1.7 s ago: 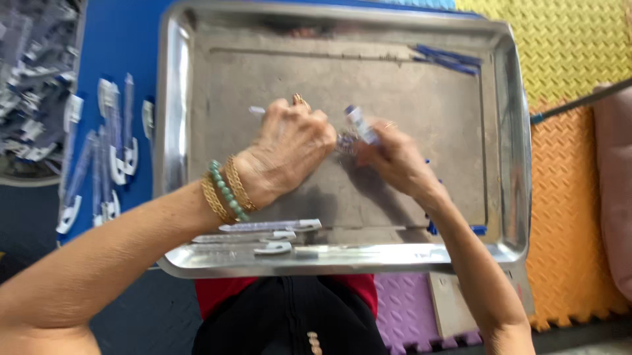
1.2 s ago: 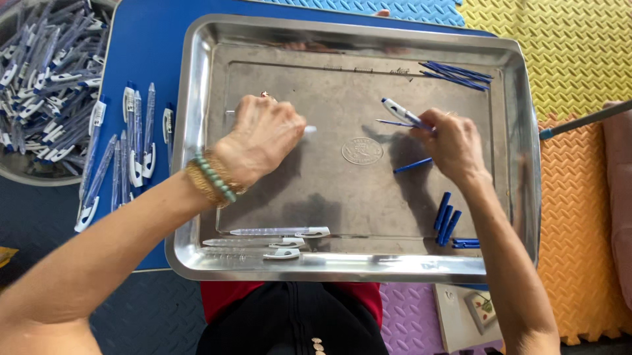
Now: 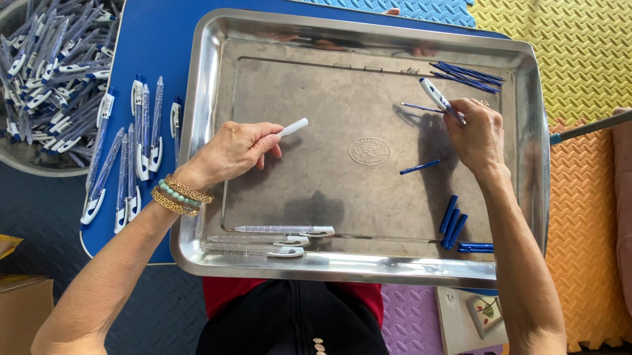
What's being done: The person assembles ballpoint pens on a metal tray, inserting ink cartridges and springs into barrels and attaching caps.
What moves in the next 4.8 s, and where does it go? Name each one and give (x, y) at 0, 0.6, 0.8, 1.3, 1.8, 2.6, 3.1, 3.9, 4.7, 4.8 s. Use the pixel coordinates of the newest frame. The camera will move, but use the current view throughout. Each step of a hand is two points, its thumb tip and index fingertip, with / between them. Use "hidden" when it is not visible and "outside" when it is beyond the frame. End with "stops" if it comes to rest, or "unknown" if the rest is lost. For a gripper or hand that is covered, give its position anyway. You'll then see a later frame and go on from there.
blue and white ballpoint pen: (442, 103) (462, 92) (420, 157) (432, 207) (443, 91) (450, 102) (536, 102) (523, 148) (437, 186) (433, 186)
clear pen barrel with white clip: (267, 139) (275, 143) (274, 146) (276, 177) (267, 219) stops
clear pen with white clip: (100, 140) (100, 140) (100, 140) (100, 140) (100, 140) (100, 140) (100, 140) (111, 132) (329, 181) (337, 183)
thin blue ink refill: (433, 109) (432, 103) (431, 107) (431, 107) (427, 104) (426, 112) (457, 101) stops
blue pen plunger: (421, 167) (421, 167) (421, 167) (431, 211) (440, 209) (440, 209) (440, 209) (440, 209) hidden hidden
left hand: (276, 138)/(288, 135) (279, 137)/(293, 145) (281, 145)/(292, 149) (281, 186)/(293, 172) (291, 203)/(299, 185) (384, 114)/(380, 112) (244, 51)/(268, 46) (129, 124)/(115, 125) (327, 159)/(338, 138) (337, 157)/(353, 144)
right hand: (448, 116)/(446, 105) (458, 111)/(462, 108) (426, 166)/(426, 159) (442, 214)/(439, 207) (441, 108)/(449, 96) (450, 119)/(458, 115) (518, 113)/(503, 115) (499, 141)/(476, 150) (390, 180)/(398, 171) (384, 178)/(390, 170)

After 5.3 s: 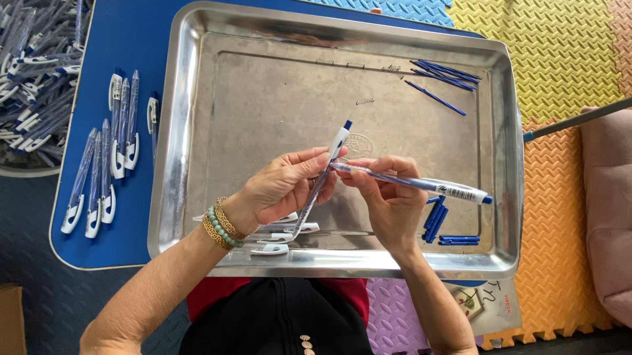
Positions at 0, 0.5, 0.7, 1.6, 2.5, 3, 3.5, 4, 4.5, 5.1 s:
blue and white ballpoint pen: (413, 182) (406, 206) (396, 191) (421, 175) (428, 179) (410, 208) (425, 188) (392, 223) (417, 135) (464, 168)
clear pen with white clip: (323, 177) (321, 180) (347, 171) (328, 168) (334, 171) (334, 174) (339, 171) (341, 168) (336, 182) (306, 130)
blue pen plunger: hidden hidden hidden hidden hidden hidden hidden hidden (379, 155) (444, 201)
left hand: (326, 158)/(340, 152) (330, 163)/(335, 151) (361, 164)/(372, 142) (336, 148)/(346, 142) (337, 148)/(352, 149) (338, 154)/(349, 150) (340, 148)/(354, 150) (344, 155)/(354, 147) (350, 174)/(363, 163) (319, 142)/(322, 146)
right hand: (357, 171)/(373, 167) (340, 177)/(357, 183) (384, 172)/(380, 173) (347, 157)/(363, 156) (357, 158)/(369, 161) (344, 170)/(356, 174) (359, 163)/(372, 163) (348, 174)/(355, 180) (377, 138)/(377, 157) (451, 182)/(459, 197)

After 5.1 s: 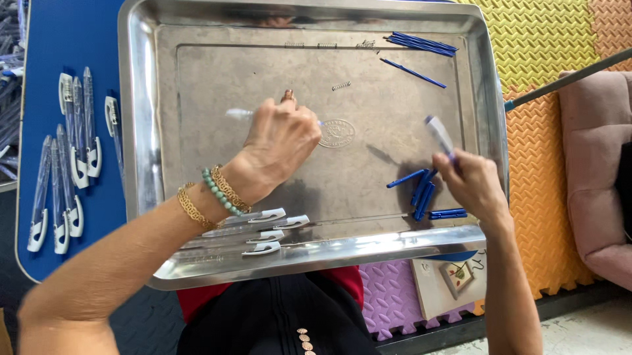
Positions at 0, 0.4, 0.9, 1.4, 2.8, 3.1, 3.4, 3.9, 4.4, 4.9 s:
blue and white ballpoint pen: (444, 144) (504, 158) (443, 178) (375, 118) (427, 144) (458, 158) (334, 128) (392, 160) (384, 175) (340, 241)
clear pen with white clip: (276, 118) (256, 110) (250, 123) (248, 101) (236, 197) stops
clear pen with white clip and barcode: (68, 116) (68, 116) (68, 116) (68, 116) (85, 135) (66, 127) (218, 162) (274, 180) (288, 184) (298, 176)
thin blue ink refill: hidden (328, 117) (336, 118) (372, 100) (405, 105) stops
blue pen plunger: (427, 179) (393, 191) stops
left hand: (294, 129)/(297, 133) (288, 111)/(285, 125) (295, 126)/(282, 124) (273, 106)/(277, 113) (87, 137)/(84, 136) (73, 132)/(61, 99) (189, 190)/(213, 157) (276, 180)/(292, 162) (293, 186)/(306, 159) (300, 180)/(305, 151)
right hand: (433, 160)/(442, 174) (498, 157)/(500, 181) (463, 170)/(456, 139) (404, 102)/(388, 98) (398, 135)/(393, 126) (411, 140)/(379, 153) (283, 144)/(263, 145) (320, 174)/(329, 161) (314, 171)/(324, 165) (304, 190)/(297, 191)

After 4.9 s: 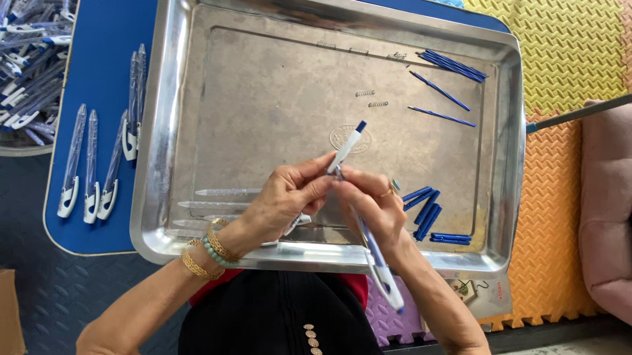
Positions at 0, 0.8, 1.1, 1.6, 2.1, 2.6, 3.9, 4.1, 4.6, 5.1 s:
blue and white ballpoint pen: (370, 245) (481, 97) (515, 96) (534, 99) (494, 150) (524, 171) (462, 188) (473, 192) (385, 162) (424, 190)
clear pen with white clip and barcode: (328, 176) (288, 158) (268, 104) (256, 203) (257, 196) stops
clear pen with white clip: (132, 106) (132, 106) (132, 106) (132, 106) (132, 106) hidden (138, 110) (94, 74) (318, 210) (323, 201)
thin blue ink refill: hidden (375, 137) (402, 129) (408, 128) (379, 117) (425, 103) stops
blue pen plunger: hidden (425, 131) (457, 126) (469, 128) (453, 177) (429, 214) hidden hidden hidden hidden
left hand: (333, 180)/(340, 152) (300, 159)/(320, 151) (272, 114)/(282, 124) (266, 221)/(274, 190) (346, 113)/(329, 127) (403, 76)/(416, 55) (140, 108)/(137, 105) (100, 75)/(91, 68) (313, 223)/(326, 228) (324, 208)/(341, 189)
right hand: (338, 190)/(333, 190) (452, 111)/(441, 142) (485, 109)/(471, 138) (499, 110)/(478, 141) (474, 164)/(468, 184) (486, 177)/(469, 181) (413, 195)/(402, 207) (419, 192)/(408, 200) (354, 171)/(319, 175) (375, 180)/(362, 185)

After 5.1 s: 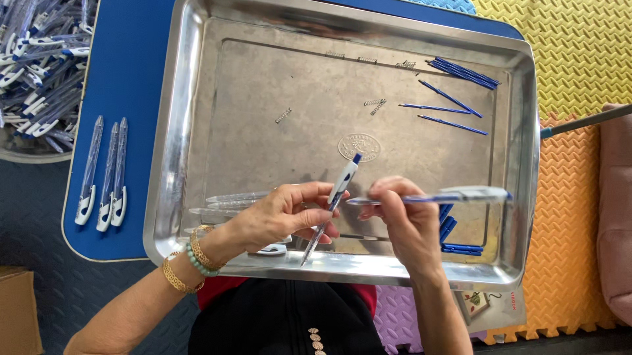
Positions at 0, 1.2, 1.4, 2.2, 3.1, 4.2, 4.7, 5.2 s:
blue and white ballpoint pen: (433, 198) (411, 263) (386, 279) (520, 140) (406, 121) (375, 119) (376, 122) (396, 116)
clear pen with white clip: (330, 209) (335, 217) (335, 211) (285, 183) (294, 104) (324, 102) (333, 99) (344, 96)
left hand: (331, 216)/(348, 196) (344, 217)/(354, 191) (345, 210)/(356, 187) (298, 185)/(311, 175) (301, 118)/(302, 123) (349, 121)/(321, 131) (330, 107)/(309, 137) (373, 106)/(376, 65)
right hand: (382, 188)/(370, 192) (353, 215)/(361, 217) (340, 220)/(341, 219) (483, 147)/(472, 166) (390, 139)/(388, 134) (361, 138)/(352, 120) (351, 145)/(349, 154) (359, 142)/(348, 135)

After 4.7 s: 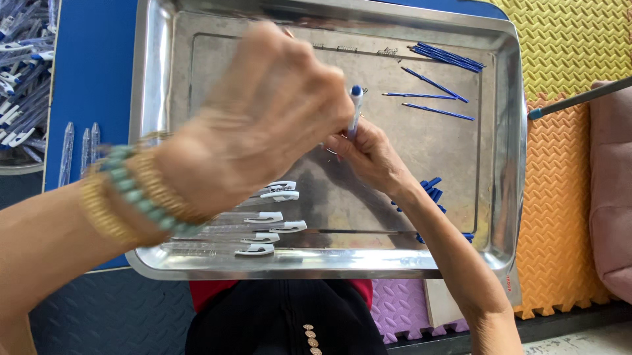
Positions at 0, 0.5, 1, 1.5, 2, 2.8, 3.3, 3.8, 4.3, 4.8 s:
blue and white ballpoint pen: (354, 113) (373, 106) (420, 117) (415, 117) (329, 118) (432, 93) (423, 79) (407, 88) (421, 109) (433, 94)
clear pen with white clip: (308, 92) (318, 88) (285, 109) (266, 108) (238, 92) (258, 105) (242, 190) (241, 180) (239, 170) (239, 170)
thin blue ink refill: hidden hidden hidden (320, 123) (370, 114) (418, 104) (406, 90) (414, 89) (423, 88) (423, 88)
small metal spring: (258, 113) (258, 113) (258, 113) (258, 113) (258, 113) (258, 113) (258, 113) (258, 113) (267, 101) (313, 95)
left hand: (302, 101)/(279, 134) (340, 97)/(339, 53) (296, 110)/(298, 103) (273, 107)/(275, 103) (211, 72)/(222, 73) (275, 113)/(274, 105) (220, 202)/(216, 181) (397, 95)/(372, 97) (275, 126)/(260, 95) (351, 83)/(349, 73)
right hand: (329, 139)/(328, 147) (337, 135)/(326, 128) (378, 124)/(374, 138) (380, 115)/(364, 119) (337, 128)/(331, 115) (439, 104)/(438, 93) (420, 92)/(422, 83) (411, 98)/(413, 88) (422, 117)/(423, 104) (432, 108)/(434, 92)

